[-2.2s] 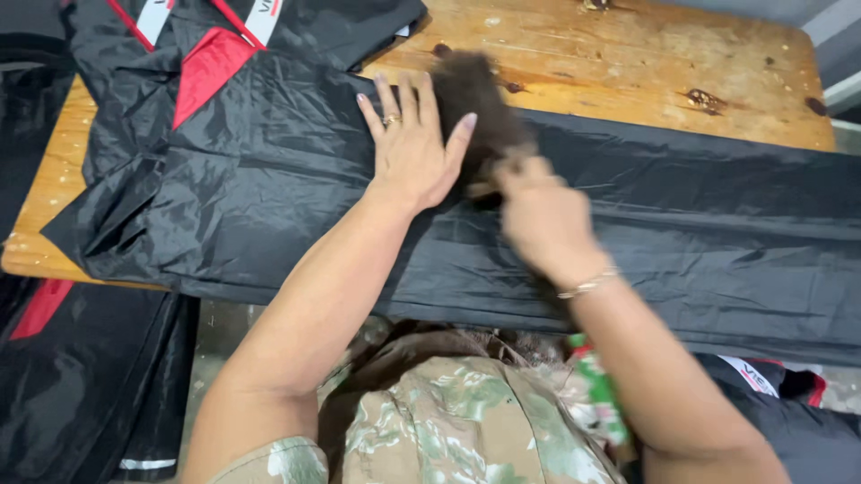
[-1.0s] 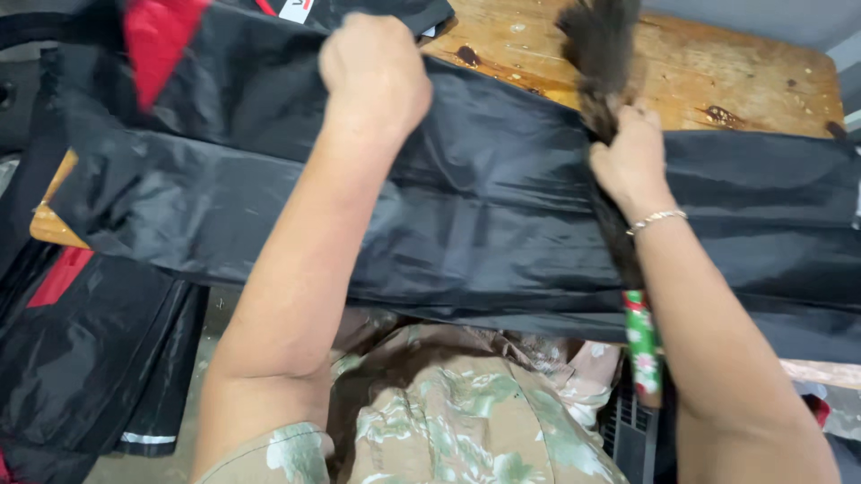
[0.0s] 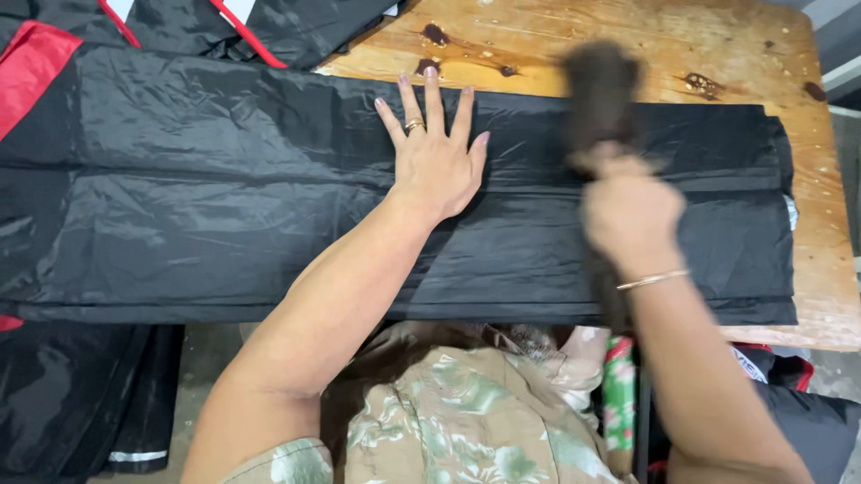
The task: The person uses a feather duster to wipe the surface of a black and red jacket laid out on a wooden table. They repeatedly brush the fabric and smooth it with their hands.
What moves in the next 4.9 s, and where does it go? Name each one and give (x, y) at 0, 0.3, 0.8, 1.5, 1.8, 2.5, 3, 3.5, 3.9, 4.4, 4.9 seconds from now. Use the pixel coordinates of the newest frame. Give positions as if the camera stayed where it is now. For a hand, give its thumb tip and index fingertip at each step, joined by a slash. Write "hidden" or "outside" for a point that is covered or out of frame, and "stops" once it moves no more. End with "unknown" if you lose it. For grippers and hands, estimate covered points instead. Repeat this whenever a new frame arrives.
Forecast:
brown feather duster with green floral handle: (605, 235) (622, 245) (646, 258) (640, 265) (493, 282) (569, 274) (584, 268) (515, 268) (576, 263) (675, 242) (460, 216)
left hand: (485, 136)/(467, 87) (495, 122)/(457, 74) (481, 111)/(439, 62) (460, 91)/(434, 80) (360, 88)/(355, 54) (371, 229)/(320, 147) (380, 230)/(332, 147) (402, 225)/(362, 153) (443, 231)/(392, 170) (446, 235)/(411, 170) (451, 244)/(393, 164)
right hand: (606, 187)/(596, 153) (607, 174)/(620, 183) (633, 223)/(633, 197) (635, 222)/(638, 203) (511, 273)/(480, 238) (568, 265)/(550, 236) (575, 267)/(564, 233) (520, 242)/(508, 232) (575, 234)/(562, 211) (666, 188)/(658, 173) (455, 175)/(432, 156)

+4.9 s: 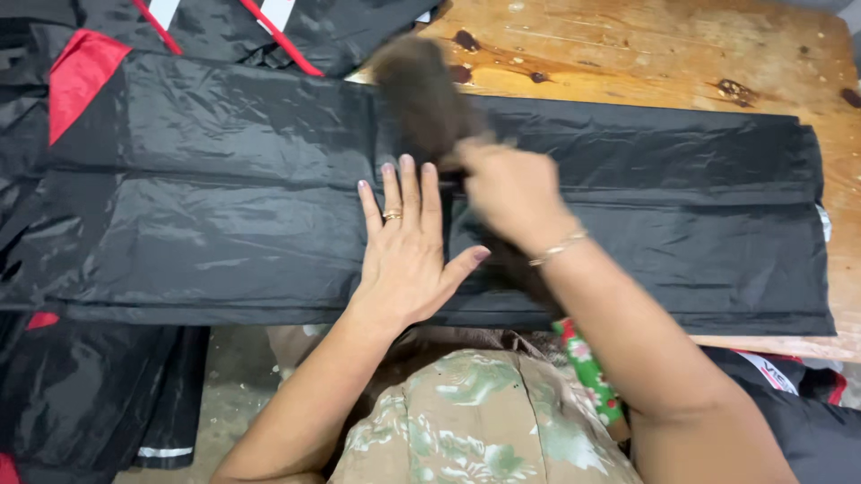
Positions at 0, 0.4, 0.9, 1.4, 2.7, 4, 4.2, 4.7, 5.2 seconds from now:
brown feather duster with green floral handle: (491, 222) (647, 250) (690, 272) (605, 273) (552, 253) (730, 142) (636, 182) (519, 172) (498, 165)
left hand: (486, 250)/(429, 170) (488, 247)/(448, 177) (483, 248)/(452, 184) (541, 248)/(493, 180) (551, 261)/(477, 174) (577, 285)/(519, 211) (554, 253)/(496, 211) (523, 245)/(450, 166) (533, 264)/(452, 169)
right hand: (487, 181)/(463, 161) (647, 194)/(627, 176) (682, 230)/(673, 209) (611, 254)/(601, 226) (538, 228)/(535, 202) (744, 165)/(745, 121) (622, 158)/(631, 111) (479, 160)/(447, 157) (431, 168)/(424, 165)

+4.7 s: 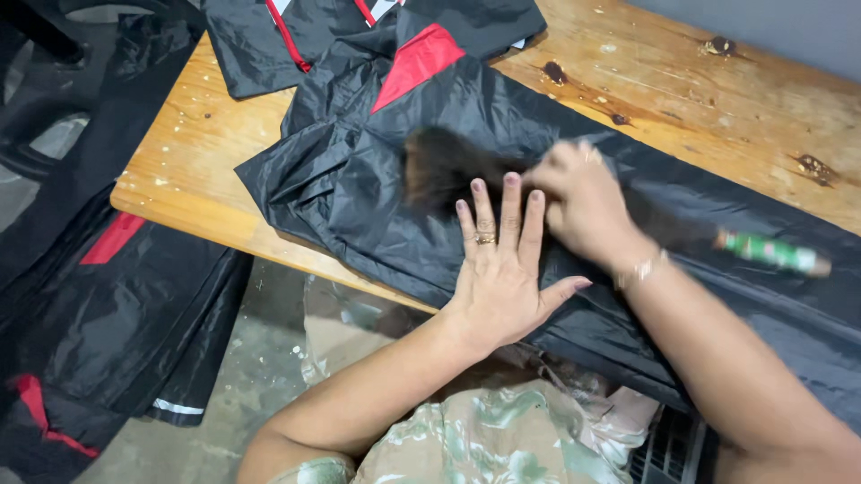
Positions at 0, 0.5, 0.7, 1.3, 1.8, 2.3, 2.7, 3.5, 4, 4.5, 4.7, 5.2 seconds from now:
brown feather duster with green floral handle: (592, 208) (573, 197) (571, 145) (570, 137) (581, 219) (562, 214) (571, 195) (597, 219) (587, 221) (556, 173) (573, 187) (598, 179)
left hand: (588, 281)/(535, 190) (593, 301)/(536, 194) (591, 299)/(534, 193) (586, 286)/(521, 189) (443, 207)/(420, 169) (450, 210)/(402, 136) (457, 210)/(411, 135) (455, 212)/(418, 137) (455, 212)/(417, 134) (457, 207)/(408, 132) (457, 207)/(412, 132) (396, 184)/(353, 167)
right hand: (553, 189)/(522, 180) (505, 187)/(498, 183) (520, 132)/(508, 122) (511, 120)/(506, 113) (534, 192)/(518, 179) (498, 196)/(480, 182) (503, 166)/(497, 165) (522, 191)/(519, 188) (510, 202)/(498, 196) (487, 155)/(473, 146) (505, 165)/(491, 156) (542, 153)/(527, 136)

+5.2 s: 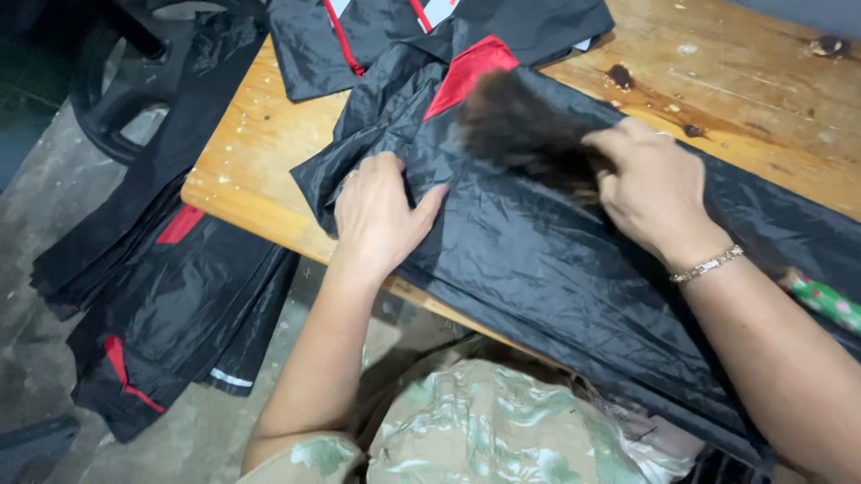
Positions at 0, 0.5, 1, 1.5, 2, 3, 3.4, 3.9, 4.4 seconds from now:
brown feather duster with green floral handle: (659, 202) (649, 278) (645, 326) (768, 354) (640, 398) (654, 210) (668, 251) (682, 250) (702, 202)
left hand: (441, 195)/(399, 176) (429, 178)/(413, 178) (434, 185)/(422, 166) (551, 251)/(545, 187) (537, 239)/(528, 179) (608, 321)/(572, 210) (611, 320)/(583, 211) (612, 314)/(576, 208) (613, 315)/(577, 208)
right hand: (598, 169)/(582, 151) (611, 256)/(580, 227) (590, 306)/(569, 270) (748, 345)/(738, 302) (588, 355)/(557, 314) (563, 181)/(554, 171) (603, 230)/(578, 208) (613, 223)/(586, 203) (630, 166)/(607, 146)

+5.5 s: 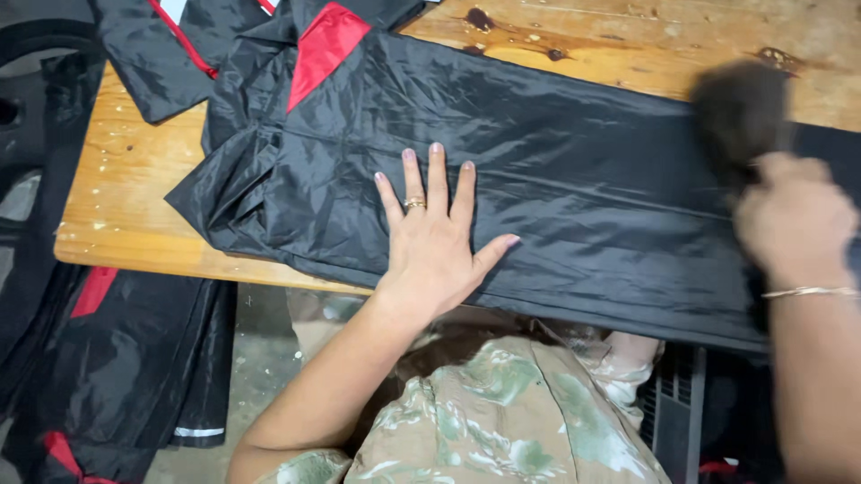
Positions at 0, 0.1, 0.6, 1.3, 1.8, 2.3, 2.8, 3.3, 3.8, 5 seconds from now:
brown feather duster with green floral handle: (760, 202) (812, 193) (614, 268) (598, 306) (614, 300) (709, 169) (668, 60) (623, 32) stops
long black garment with red patch: (545, 195) (545, 195) (545, 195) (545, 195) (545, 195) (545, 195) (545, 195) (545, 195) (545, 195) (596, 208)
left hand: (513, 238)/(468, 164) (511, 233)/(465, 164) (517, 154)/(454, 84) (463, 105)/(427, 78) (486, 124)/(460, 78) (518, 175)/(486, 107) (520, 206)/(482, 137) (476, 197)/(459, 147) (445, 204)/(411, 146) (511, 262)/(475, 205)
right hand: (732, 196)/(752, 181) (791, 190)/(809, 183) (548, 230)/(539, 214) (529, 293)/(488, 267) (558, 281)/(519, 250) (656, 132)/(638, 108) (608, 53)/(582, 32) (449, 146)/(463, 66) (581, 212)/(607, 142) (663, 139)/(731, 123)

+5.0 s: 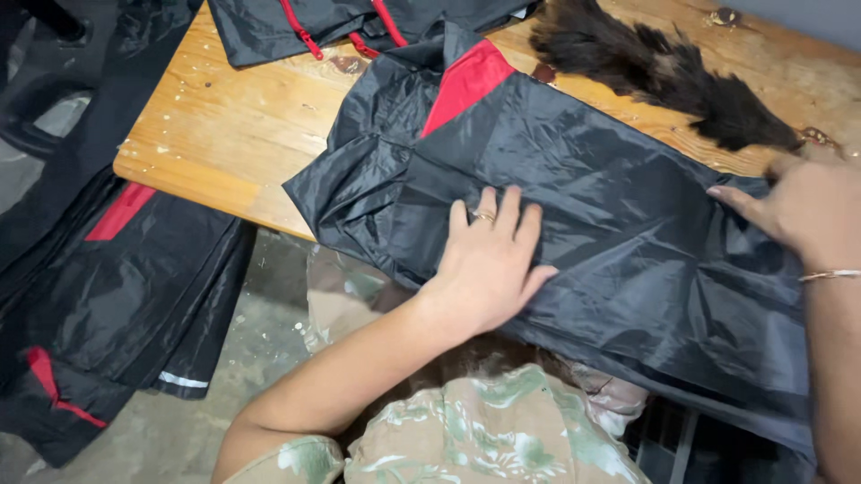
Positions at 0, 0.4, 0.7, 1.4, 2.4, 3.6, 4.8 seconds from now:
left hand: (554, 269)/(530, 209) (522, 251)/(511, 180) (526, 243)/(508, 186) (526, 244)/(518, 177) (513, 187)/(496, 156) (544, 137)/(528, 98) (540, 197)/(506, 140)
right hand: (706, 189)/(771, 187) (479, 214)/(458, 162) (476, 127)/(468, 90) (444, 106)/(441, 67) (502, 205)/(513, 145) (486, 215)/(509, 149) (501, 219)/(513, 143)

